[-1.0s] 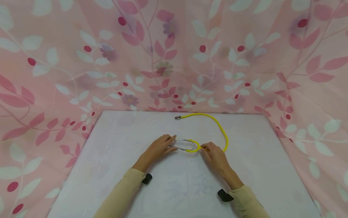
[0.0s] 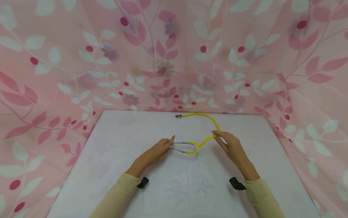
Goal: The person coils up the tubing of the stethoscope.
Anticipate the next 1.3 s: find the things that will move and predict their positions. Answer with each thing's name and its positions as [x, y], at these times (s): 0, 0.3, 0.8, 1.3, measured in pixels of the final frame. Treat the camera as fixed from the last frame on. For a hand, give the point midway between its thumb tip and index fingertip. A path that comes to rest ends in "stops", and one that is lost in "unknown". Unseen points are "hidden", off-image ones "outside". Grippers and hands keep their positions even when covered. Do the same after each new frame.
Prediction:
yellow stethoscope: [198, 147] [200, 147] [198, 146] [194, 136]
left hand: [171, 145] [177, 149] [180, 148] [177, 139]
right hand: [213, 138] [198, 135] [184, 144] [181, 148]

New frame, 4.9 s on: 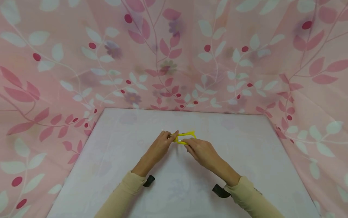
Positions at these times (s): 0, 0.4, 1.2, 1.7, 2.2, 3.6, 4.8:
yellow stethoscope: [182, 136] [187, 142] [190, 141] [186, 135] [179, 131] [190, 139] [185, 130]
left hand: [174, 138] [179, 144] [181, 143] [179, 136] [173, 132] [183, 140] [178, 130]
right hand: [182, 146] [188, 134] [190, 136] [182, 141] [178, 149] [195, 127] [184, 145]

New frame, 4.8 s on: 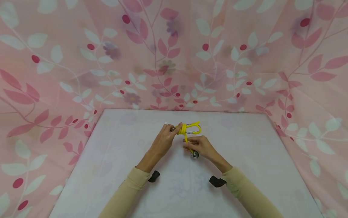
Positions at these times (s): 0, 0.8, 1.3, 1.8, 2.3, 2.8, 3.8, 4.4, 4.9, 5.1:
yellow stethoscope: [185, 130] [183, 131] [184, 132] [185, 134] [186, 135] [187, 135] [186, 134] [188, 135] stops
left hand: [177, 130] [176, 131] [178, 132] [179, 135] [180, 135] [182, 136] [179, 134] [181, 136] [179, 136] [174, 139]
right hand: [184, 144] [185, 149] [190, 145] [191, 142] [191, 144] [193, 141] [195, 141] [192, 138] [194, 139] [194, 141]

